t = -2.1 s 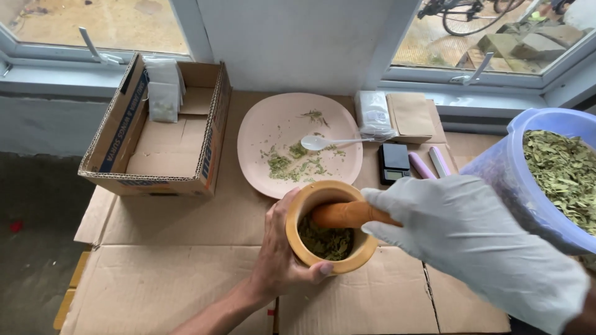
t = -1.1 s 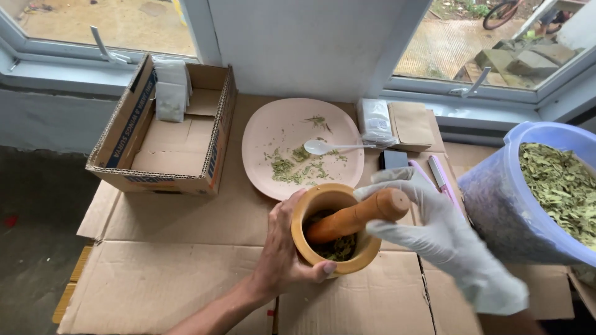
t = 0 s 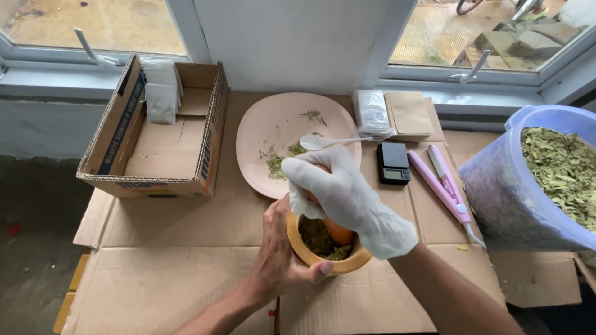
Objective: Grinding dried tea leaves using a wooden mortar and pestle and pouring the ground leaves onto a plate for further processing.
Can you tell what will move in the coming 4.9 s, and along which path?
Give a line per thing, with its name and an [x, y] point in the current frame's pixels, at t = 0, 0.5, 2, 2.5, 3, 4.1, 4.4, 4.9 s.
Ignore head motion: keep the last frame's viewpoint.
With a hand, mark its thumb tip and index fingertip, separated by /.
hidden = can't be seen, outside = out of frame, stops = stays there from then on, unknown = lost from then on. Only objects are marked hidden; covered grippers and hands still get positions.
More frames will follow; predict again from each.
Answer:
wooden pestle: [330, 212] [363, 232] [357, 207] [358, 204] [328, 216] [342, 211] [340, 197] [368, 216]
left hand: [331, 267]/[299, 192] [330, 267]/[301, 194] [327, 266]/[316, 173] [326, 266]/[316, 177] [327, 269]/[310, 180] [327, 267]/[314, 177] [326, 265]/[315, 180] [353, 276]/[299, 174]
right hand: [283, 168]/[310, 207] [347, 214]/[346, 262] [388, 165]/[373, 202] [361, 153]/[352, 200] [295, 168]/[312, 215] [323, 180]/[324, 223] [363, 133]/[346, 175] [388, 153]/[375, 199]

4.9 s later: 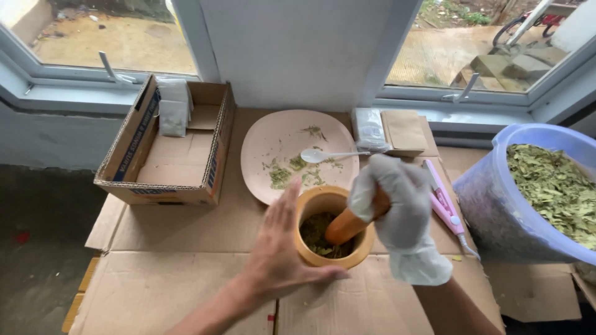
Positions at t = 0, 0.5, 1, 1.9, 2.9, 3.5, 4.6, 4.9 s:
wooden mortar: [332, 231] [321, 226] [334, 236] [330, 235] [324, 240] [324, 260] [328, 243] [330, 234]
wooden pestle: [358, 216] [355, 208] [338, 210] [331, 210] [331, 234] [315, 245] [330, 227] [336, 212]
left hand: [346, 277]/[297, 180] [346, 261]/[298, 173] [341, 270]/[302, 176] [343, 282]/[303, 180] [317, 285]/[311, 178] [333, 286]/[320, 240] [346, 278]/[301, 190] [343, 278]/[298, 190]
right hand: [375, 159]/[363, 201] [369, 155]/[351, 206] [308, 157]/[326, 194] [344, 153]/[342, 187] [313, 193]/[327, 235] [290, 202]/[303, 245] [306, 193]/[324, 233] [310, 168]/[332, 196]

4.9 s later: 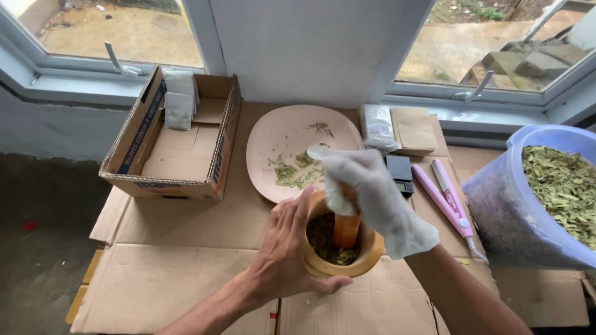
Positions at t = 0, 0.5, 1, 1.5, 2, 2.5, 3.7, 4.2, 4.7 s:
wooden pestle: [347, 214] [374, 219] [363, 221] [347, 230] [342, 225] [352, 219] [346, 230] [358, 227] [359, 222]
right hand: [321, 168]/[343, 198] [409, 152]/[420, 203] [364, 170]/[362, 206] [347, 178]/[354, 226] [353, 185]/[338, 225] [357, 154]/[362, 191] [342, 199]/[327, 237] [393, 159]/[384, 204] [373, 152]/[359, 203]

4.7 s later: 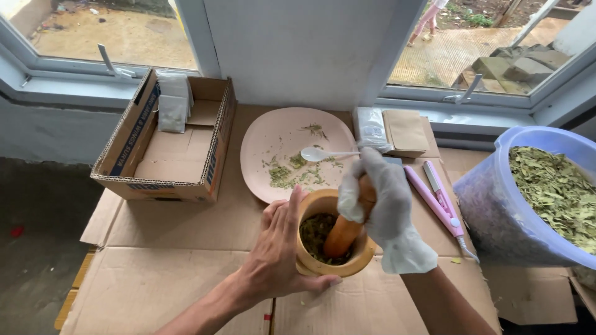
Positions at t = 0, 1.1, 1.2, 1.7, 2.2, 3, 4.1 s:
wooden pestle: [351, 220] [339, 210] [343, 227] [336, 209] [348, 225] [337, 210] [354, 216]
right hand: [364, 150]/[351, 200] [350, 161]/[345, 197] [351, 179]/[352, 223] [345, 138]/[344, 175] [364, 189]/[351, 231] [332, 171]/[323, 209] [351, 189]/[359, 180]

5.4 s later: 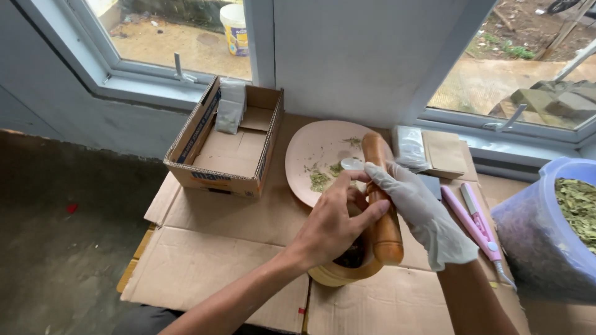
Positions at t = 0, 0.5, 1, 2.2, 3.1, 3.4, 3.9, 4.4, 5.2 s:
wooden mortar: [345, 253] [345, 253] [345, 253] [222, 223] [253, 223] [253, 222] [275, 224] [315, 217] [309, 218]
wooden pestle: [382, 199] [271, 208] [275, 217] [283, 161] stops
pink plate: [337, 167] [337, 167] [337, 167] [337, 167] [348, 181] [349, 222] [353, 236] stops
white plastic spoon: [357, 165] [357, 165] [357, 165] [357, 165] [357, 165] [357, 165] [357, 165] [383, 221] [409, 205]
ground tea leaves: [352, 254] [352, 254] [352, 254] [227, 226] [256, 225] [254, 224] [271, 227] [299, 220] [307, 219]
left hand: [394, 206]/[375, 178] [281, 212]/[275, 185] [284, 215]/[277, 194] [231, 272]/[194, 198] [255, 264]/[248, 213] [263, 265]/[250, 212] [285, 268]/[247, 197] [319, 255]/[288, 190] [330, 256]/[292, 195]
right hand: [361, 166]/[363, 166] [344, 194]/[353, 169] [373, 201]/[375, 228] [258, 262]/[281, 208] [348, 228]/[347, 216] [347, 279]/[345, 264] [407, 230]/[417, 202] [406, 230]/[407, 218] [467, 197]/[446, 199]

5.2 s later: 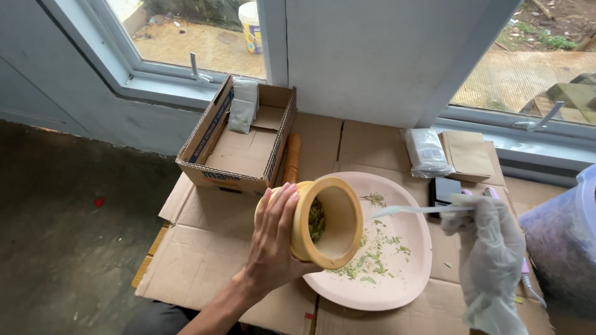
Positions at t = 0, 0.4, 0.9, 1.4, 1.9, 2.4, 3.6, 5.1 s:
white plastic spoon: [421, 209] [368, 222] [363, 200] [366, 210] [364, 211] [378, 210] [373, 214] [363, 209]
ground tea leaves: [316, 221] [333, 211] [341, 225] [343, 229] [345, 227] [359, 246] [363, 252] [364, 257]
left hand: [337, 261]/[297, 198] [350, 258]/[318, 198] [352, 259]/[322, 202] [344, 248]/[318, 202] [340, 244]/[321, 202] [338, 245]/[319, 202] [338, 238]/[321, 200] [334, 238]/[314, 204]
right hand: [486, 202]/[462, 203] [386, 213]/[368, 214] [377, 188]/[361, 190] [391, 197]/[377, 200] [383, 202]/[372, 202] [411, 201]/[398, 201] [400, 201]/[386, 205] [379, 205]/[367, 203]

